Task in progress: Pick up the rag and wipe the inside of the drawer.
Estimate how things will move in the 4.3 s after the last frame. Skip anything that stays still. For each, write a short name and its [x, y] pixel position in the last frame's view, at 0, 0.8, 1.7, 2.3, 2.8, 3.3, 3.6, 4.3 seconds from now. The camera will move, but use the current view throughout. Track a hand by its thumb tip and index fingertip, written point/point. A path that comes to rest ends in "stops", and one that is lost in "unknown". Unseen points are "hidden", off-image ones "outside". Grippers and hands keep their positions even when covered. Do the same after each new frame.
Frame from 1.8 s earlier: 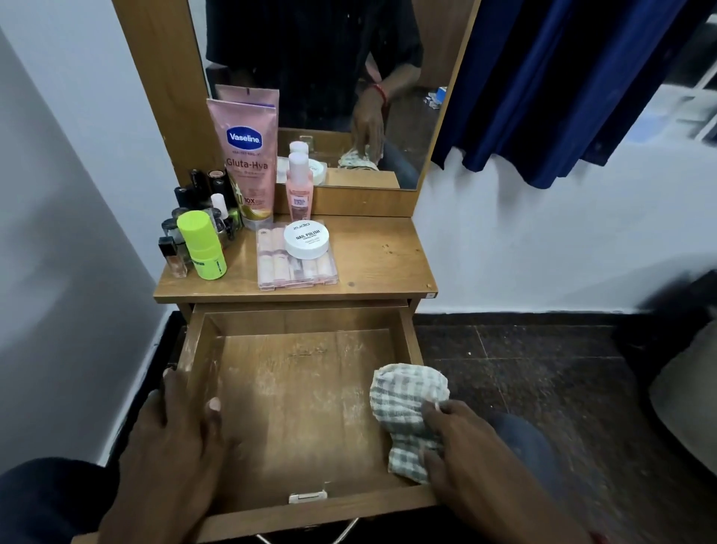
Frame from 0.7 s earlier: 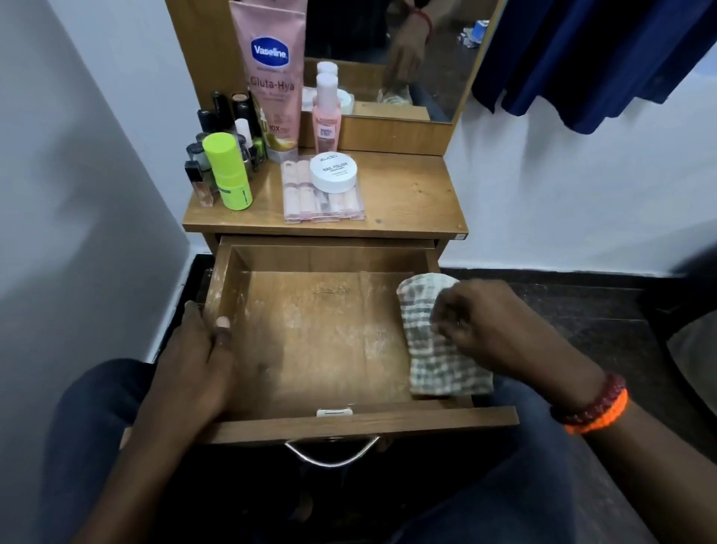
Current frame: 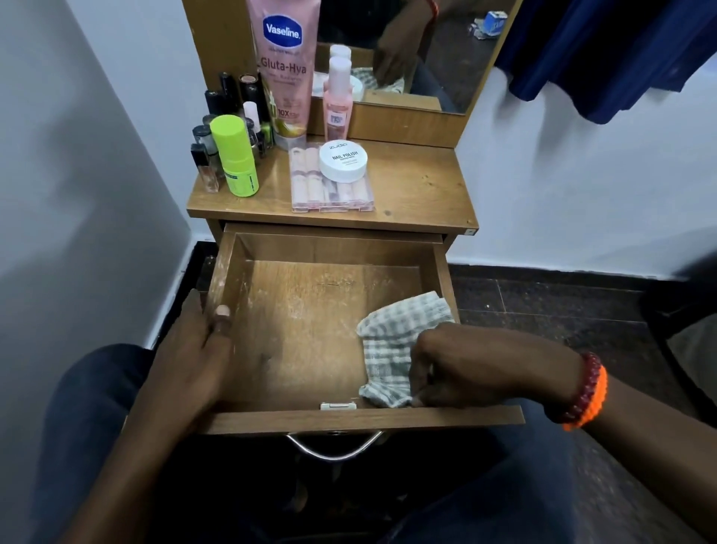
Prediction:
green and white checkered rag: [400, 348] [283, 359] [196, 363] [225, 265] [214, 253] [346, 251] [387, 293] [325, 308]
left hand: [227, 303]/[227, 291] [152, 310]/[191, 312] [127, 353]/[148, 337] [123, 373]/[151, 355] [128, 392]/[170, 365] [120, 398]/[168, 379] [137, 386]/[171, 354] [167, 366]/[197, 334]
right hand: [416, 394]/[424, 398] [276, 353]/[283, 363] [183, 385]/[168, 370] [220, 261]/[214, 241] [219, 268]/[222, 229] [352, 255]/[360, 230] [403, 267]/[399, 247] [337, 266]/[344, 245]

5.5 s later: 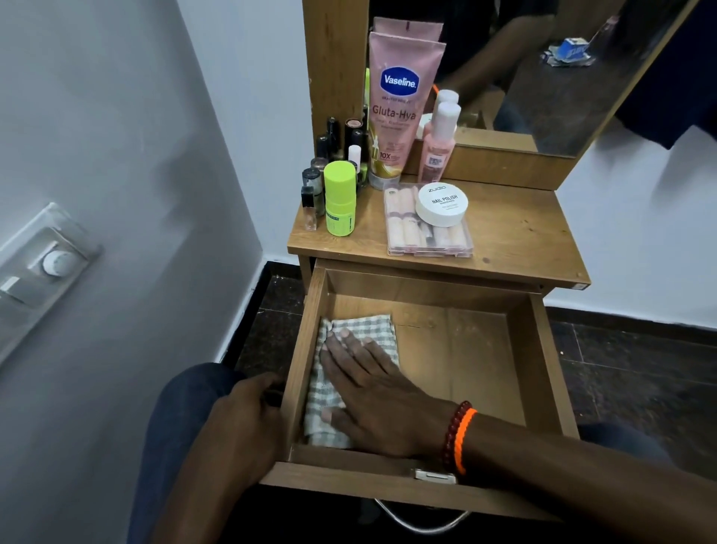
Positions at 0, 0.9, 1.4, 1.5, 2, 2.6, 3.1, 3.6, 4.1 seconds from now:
green and white checkered rag: [350, 376] [357, 357] [352, 377] [354, 372] [357, 365] [361, 379] [482, 397] [387, 382] [466, 390]
left hand: [264, 401]/[302, 389] [264, 404]/[306, 396] [265, 404]/[306, 385] [265, 404]/[306, 393] [265, 404]/[305, 389] [260, 404]/[302, 395] [262, 409]/[309, 402] [254, 414]/[303, 404] [265, 409]/[305, 401]
right hand: [324, 406]/[323, 346] [326, 376]/[330, 313] [313, 419]/[325, 336] [316, 400]/[329, 318] [323, 393]/[322, 356] [337, 435]/[322, 432] [464, 455]/[460, 450] [372, 433]/[371, 422] [441, 406]/[443, 365]

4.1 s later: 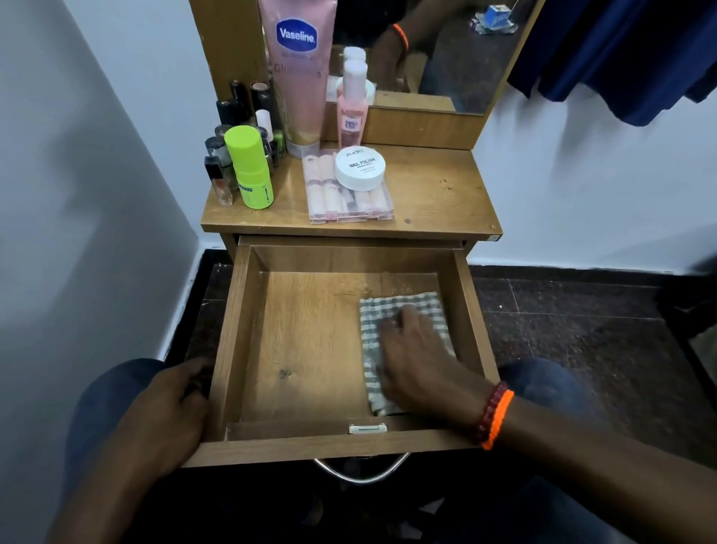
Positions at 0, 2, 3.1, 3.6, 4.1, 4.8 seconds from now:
green and white checkered rag: [401, 348] hidden hidden hidden [347, 364] [351, 362]

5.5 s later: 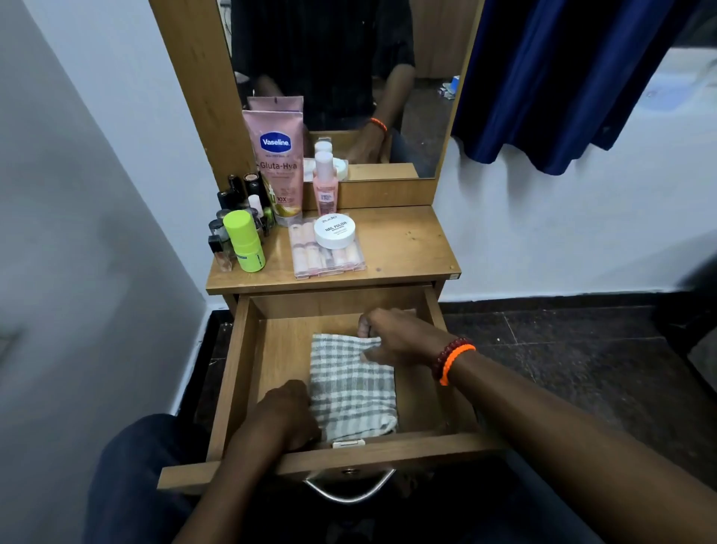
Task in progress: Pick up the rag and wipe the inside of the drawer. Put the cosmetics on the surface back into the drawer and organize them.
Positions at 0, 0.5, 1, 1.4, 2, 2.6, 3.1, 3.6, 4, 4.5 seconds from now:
green and white checkered rag: [353, 387] [410, 283] [423, 228] [421, 233] stops
clear pink cosmetics case with round white jar: [326, 246] [326, 246] [326, 246] [326, 246] [325, 245] [325, 274] [328, 352] [354, 348] [374, 339] [382, 336]
left hand: [322, 427]/[308, 397] [380, 338]/[365, 331] [409, 251]/[389, 252] [402, 245]/[388, 236] [294, 262]/[284, 265] [303, 298]/[297, 298] [304, 386]/[292, 380] [341, 368]/[322, 360] [366, 359]/[347, 350] [371, 359]/[360, 352]
right hand: [361, 356]/[362, 342] [423, 235]/[427, 224] [421, 198]/[442, 191] [414, 205]/[435, 215] [335, 219]/[360, 221] [330, 248]/[368, 250] [337, 332]/[361, 345] [363, 335]/[381, 331] [390, 319]/[399, 326] [401, 320]/[400, 323]

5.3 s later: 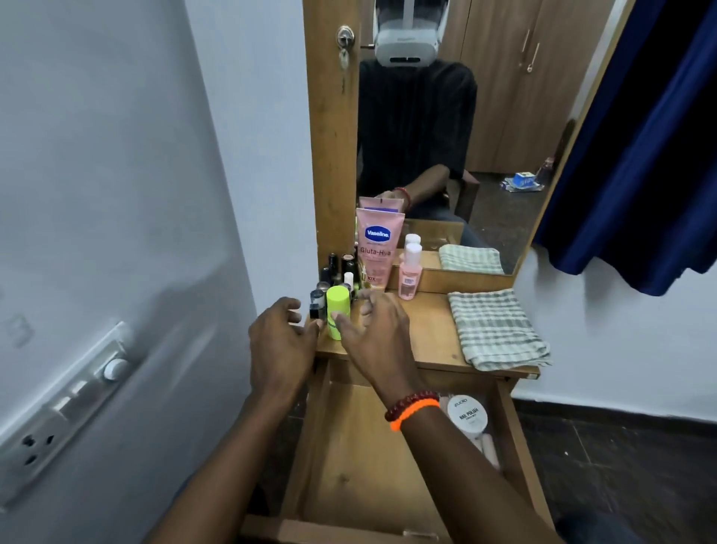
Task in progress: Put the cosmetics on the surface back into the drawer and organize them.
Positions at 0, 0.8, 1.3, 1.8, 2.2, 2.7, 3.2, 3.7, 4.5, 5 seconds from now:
lime green bottle: [338, 312] [379, 340] [374, 382] [360, 381] stops
slim brown bottle with black cap: [315, 315] [329, 327] hidden hidden hidden hidden [332, 375] [332, 375] hidden hidden
clear nail polish with dark grey cap: [318, 302] [318, 302] [318, 302] [318, 302] [318, 302] [318, 302] [318, 302] [322, 304] [331, 389] [334, 388]
pink and red lip balm tube: hidden [343, 303] [343, 303] [343, 303] [343, 303] [343, 303] [343, 303] [341, 308] [359, 401] [354, 402]
left hand: [319, 319]/[300, 304] [333, 338]/[337, 321] [329, 386]/[346, 382] [331, 376]/[340, 375] [337, 389]/[334, 392] [337, 381]/[335, 380] [310, 313]/[308, 292] [320, 306]/[327, 301] [332, 396]/[340, 376] [334, 393]/[343, 379]
right hand: [336, 311]/[357, 293] [376, 335]/[391, 318] [368, 383]/[380, 361] [358, 378]/[366, 360] [356, 379]/[359, 366] [354, 379]/[364, 363] [354, 334]/[362, 335] [341, 294]/[345, 285] [361, 390]/[363, 387] [360, 393]/[361, 396]

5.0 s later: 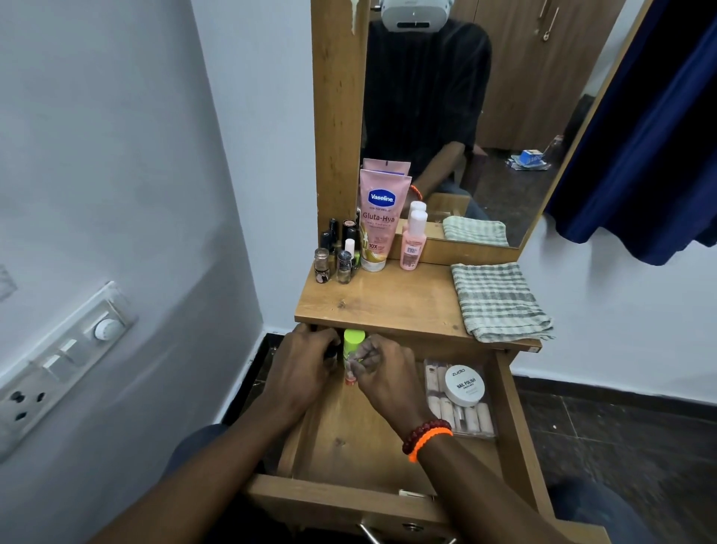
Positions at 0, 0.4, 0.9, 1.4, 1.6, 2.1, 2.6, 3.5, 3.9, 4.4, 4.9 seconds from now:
copper glitter nail polish: [323, 266] [323, 266] [323, 266] [321, 266] [321, 283] [327, 369] [329, 366] [328, 366] [328, 366] [328, 366] hidden
silver glitter nail polish with dark cap: [345, 267] [345, 267] [345, 267] [343, 269] [349, 276] [364, 367] [351, 385] stops
yellow nail polish with black cap: [326, 246] [326, 246] [326, 246] [326, 246] [326, 246] [326, 246] [326, 246] [326, 246] [324, 241] [324, 272] [333, 398]
black nail polish with white cap: [351, 255] [351, 255] [351, 255] [351, 255] [351, 255] [351, 255] [351, 255] [351, 255] [348, 254] [349, 272] [364, 385]
left hand: [332, 361]/[341, 347] [334, 356]/[341, 346] [323, 263]/[322, 244] [325, 260]/[320, 250] [327, 276]/[326, 267] [333, 372]/[338, 363] [328, 369]/[335, 367] [325, 285]/[327, 272] [328, 240]/[329, 229] [330, 259]/[331, 249] [338, 378]/[349, 349]
right hand: [358, 362]/[359, 364] [349, 366]/[358, 362] [349, 264]/[353, 243] [340, 264]/[345, 252] [349, 271]/[353, 262] [360, 368]/[364, 356] [350, 381]/[355, 382] [356, 302]/[359, 304] [352, 251]/[352, 226] [353, 259]/[354, 255] [367, 373]/[368, 371]

